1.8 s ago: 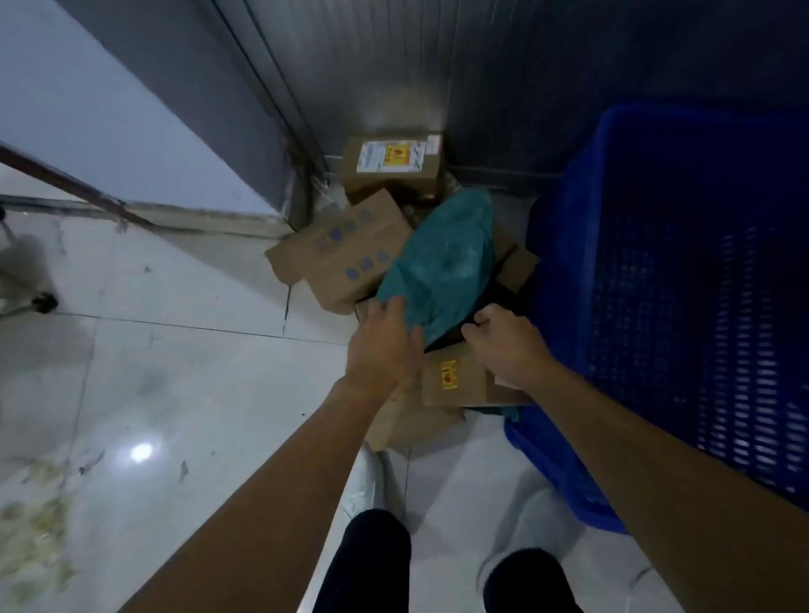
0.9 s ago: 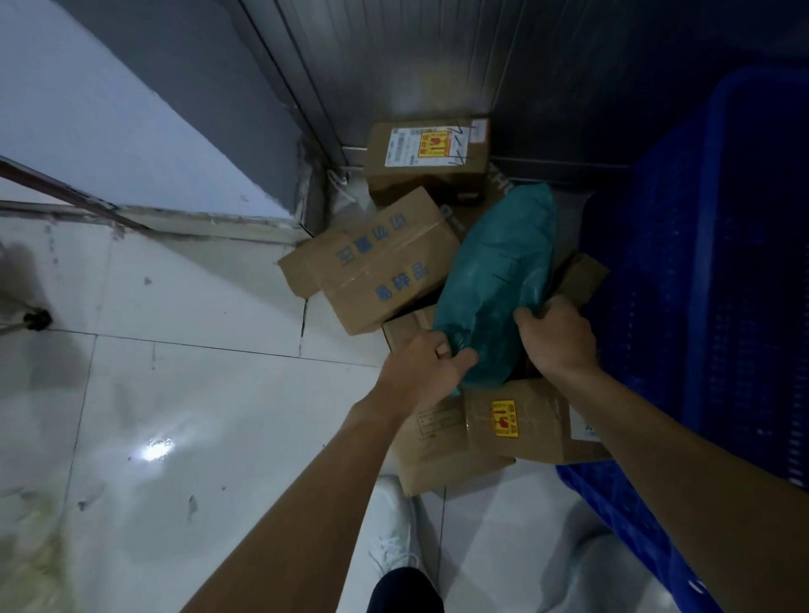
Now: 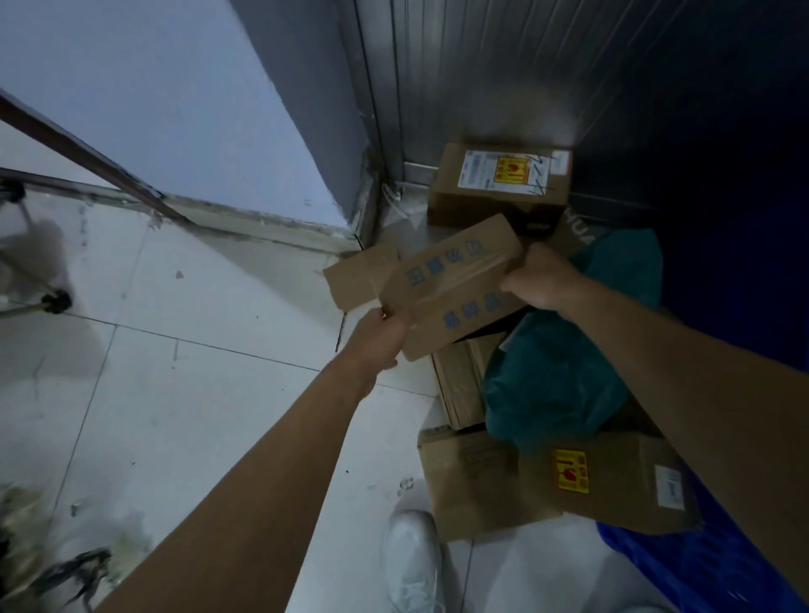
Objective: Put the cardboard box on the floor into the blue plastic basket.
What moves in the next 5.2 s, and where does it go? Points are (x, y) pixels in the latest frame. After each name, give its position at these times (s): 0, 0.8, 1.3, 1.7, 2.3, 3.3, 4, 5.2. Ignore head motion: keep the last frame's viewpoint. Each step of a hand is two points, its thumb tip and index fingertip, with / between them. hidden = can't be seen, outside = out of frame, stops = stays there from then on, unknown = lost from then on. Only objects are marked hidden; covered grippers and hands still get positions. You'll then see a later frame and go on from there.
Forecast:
cardboard box with green logo, marked 3-2: (453, 286) (490, 302) hidden hidden hidden outside outside outside
left hand: (415, 313)/(408, 311) (384, 338)/(349, 276) unknown
right hand: (505, 275)/(513, 269) (662, 354)/(644, 328) unknown

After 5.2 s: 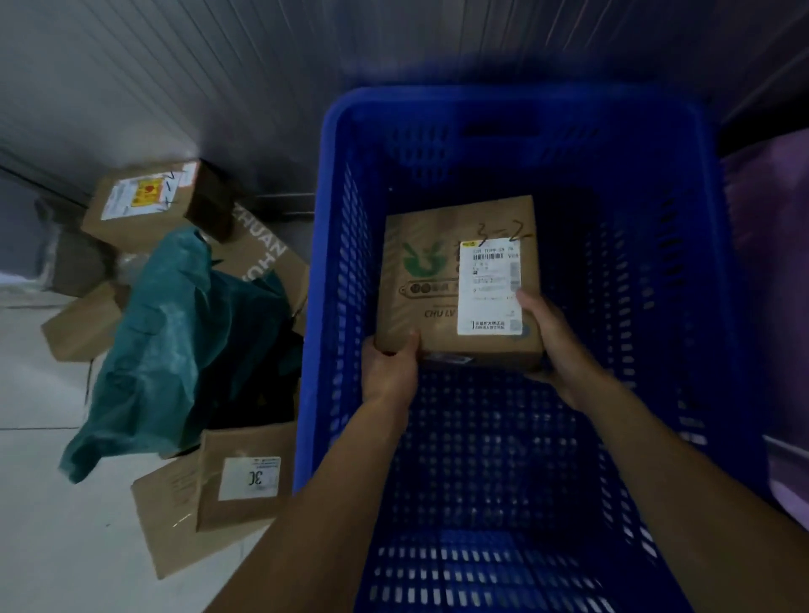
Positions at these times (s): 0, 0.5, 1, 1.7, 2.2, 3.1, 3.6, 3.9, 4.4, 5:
cardboard box with green logo, marked 3-2: (459, 281) (436, 262) (439, 260) (445, 250) stops
small cardboard box marked 4-4: (248, 475) (248, 475) (248, 475) (248, 475) (239, 472) (251, 508) (207, 536) (144, 523) (194, 352) (340, 310)
left hand: (415, 325)/(384, 329) (400, 310)/(374, 328) (410, 313)/(411, 336) (283, 430)/(322, 462) (124, 544)/(150, 549) (134, 490)/(160, 513) (44, 522)/(90, 565) outside outside (295, 411)/(343, 348)
right hand: (517, 289)/(509, 290) (483, 304)/(492, 290) (496, 305)/(501, 314) (343, 395)/(396, 307) (146, 484)/(210, 414) (193, 475)/(213, 492) (161, 497)/(190, 522) (38, 466)/(90, 494) (90, 379)/(131, 404) unknown

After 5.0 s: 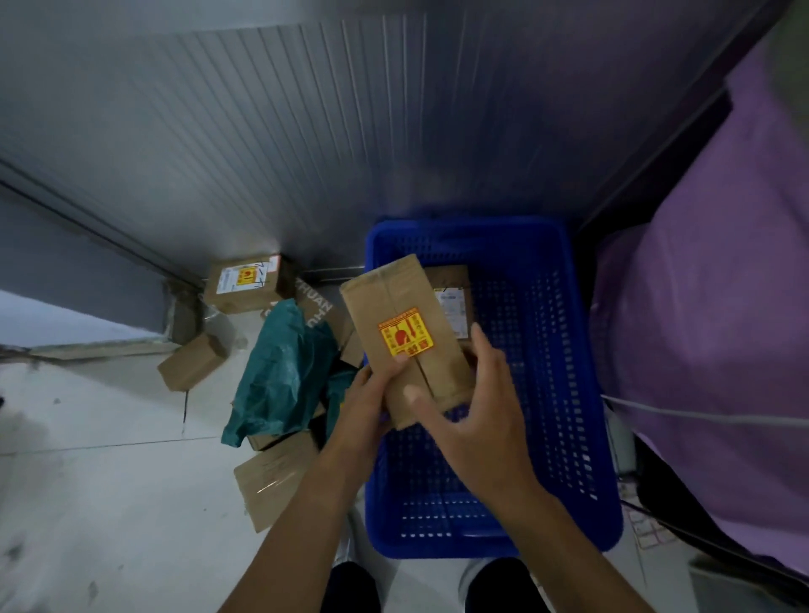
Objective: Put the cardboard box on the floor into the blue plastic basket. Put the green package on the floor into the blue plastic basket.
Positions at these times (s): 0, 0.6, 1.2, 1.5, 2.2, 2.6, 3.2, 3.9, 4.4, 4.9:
small cardboard box marked 4-4: (407, 339) (456, 327) (476, 340) (447, 314) (507, 334) (520, 313) (503, 303) stops
left hand: (413, 357)/(410, 350) (405, 340)/(434, 343) (428, 318)/(442, 330) (437, 332)/(408, 324) (489, 357)/(484, 359) (500, 333)/(503, 335) (507, 331)/(492, 331) (473, 327)/(477, 335) (363, 374)/(376, 381) (253, 448)/(264, 457)
right hand: (412, 391)/(468, 325) (493, 343)/(475, 336) (534, 287)/(508, 306) (545, 306)/(530, 321) (529, 353)/(531, 345) (533, 331)/(538, 329) (504, 330)/(502, 332) (502, 323)/(496, 332) (391, 348)/(393, 362) (289, 429)/(295, 444)

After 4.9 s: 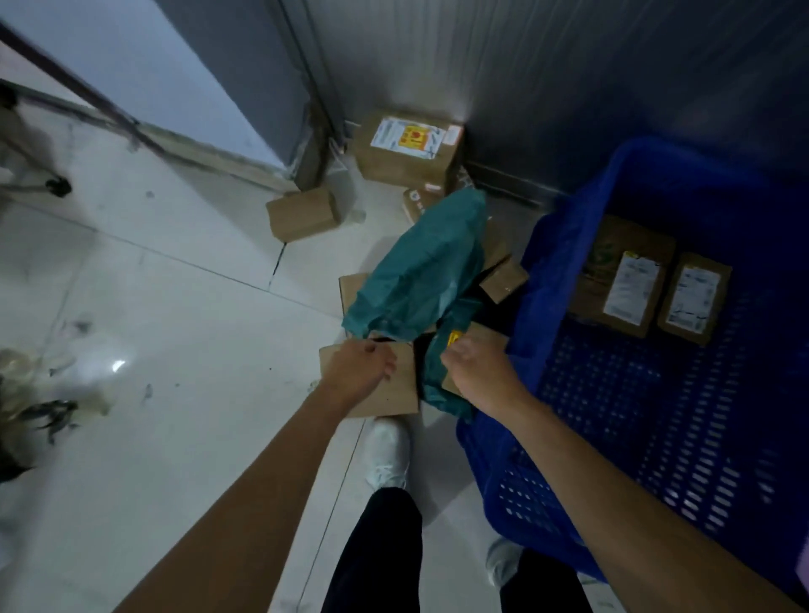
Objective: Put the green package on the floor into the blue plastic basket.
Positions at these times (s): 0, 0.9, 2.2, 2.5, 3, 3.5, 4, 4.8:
SF cardboard box marked 2-2: (375, 379) (366, 383) outside outside outside outside outside (767, 463)
left hand: (385, 352)/(393, 367) (346, 374)/(328, 370) outside/(612, 326) (769, 446)/(806, 449) outside/(772, 454) (736, 439)/(715, 433) outside/(732, 469) (700, 489)/(675, 478)
right hand: (447, 353)/(457, 377) (377, 357)/(402, 354) outside outside outside outside outside/(795, 505) (782, 512)/(777, 487)

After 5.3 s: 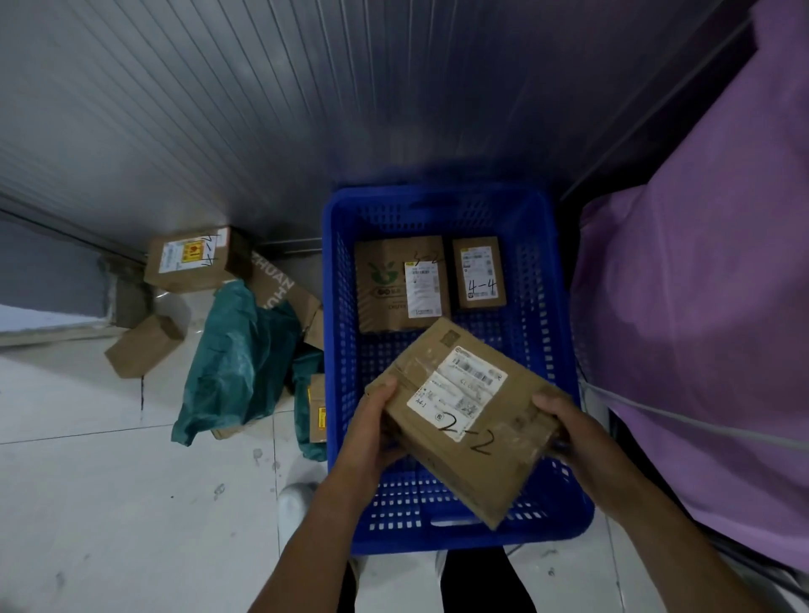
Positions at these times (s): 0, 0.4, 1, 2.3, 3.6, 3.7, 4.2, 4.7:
SF cardboard box marked 2-2: (465, 416) (454, 387) (433, 305) (394, 257) stops
large green plastic package: (236, 360) (236, 360) (236, 360) (236, 360) (236, 360) (236, 360) (229, 368) (228, 381)
left hand: (397, 377)/(403, 387) (396, 377)/(395, 380) (384, 324)/(387, 315) (361, 327)/(356, 309) (220, 426)/(228, 430) (205, 407)/(213, 436) (194, 421)/(208, 423) (180, 462)/(184, 449)
right hand: (530, 397)/(514, 391) (494, 404)/(497, 405) (471, 329)/(480, 310) (401, 305)/(426, 283) (245, 390)/(268, 379) (235, 368)/(270, 344) (238, 334)/(243, 344) (255, 350)/(235, 345)

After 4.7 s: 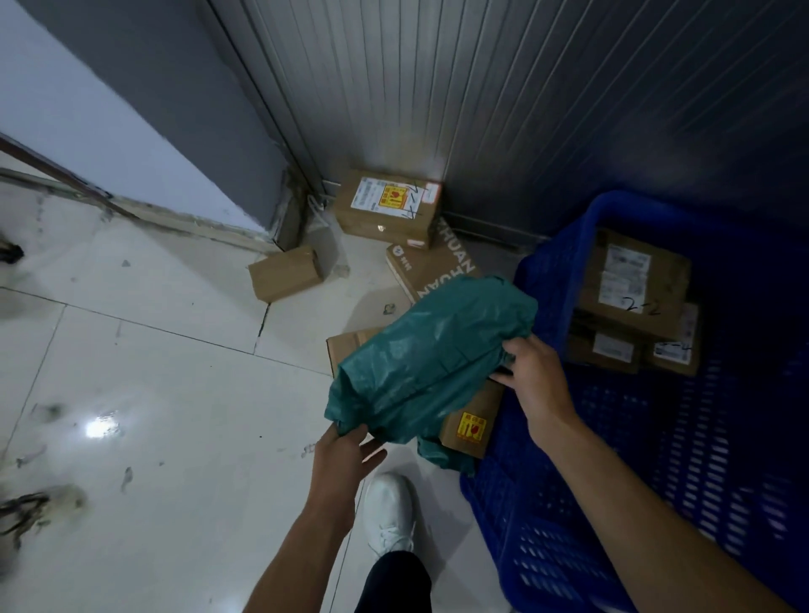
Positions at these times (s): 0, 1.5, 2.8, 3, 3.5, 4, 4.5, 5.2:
large green plastic package: (430, 358) (671, 364) (700, 467) (732, 501) (748, 544) (714, 535) (644, 469) (638, 440)
left hand: (365, 432)/(372, 418) (648, 408)/(617, 389) (777, 473)/(667, 413) (779, 493)/(721, 458) (798, 511)/(780, 509) (741, 517)/(652, 498) (657, 492)/(616, 483) (624, 475)/(611, 449)
right hand: (503, 342)/(488, 329) outside outside outside outside/(799, 471) (770, 507)/(760, 502) (674, 446)/(662, 445) (659, 449)/(669, 442)

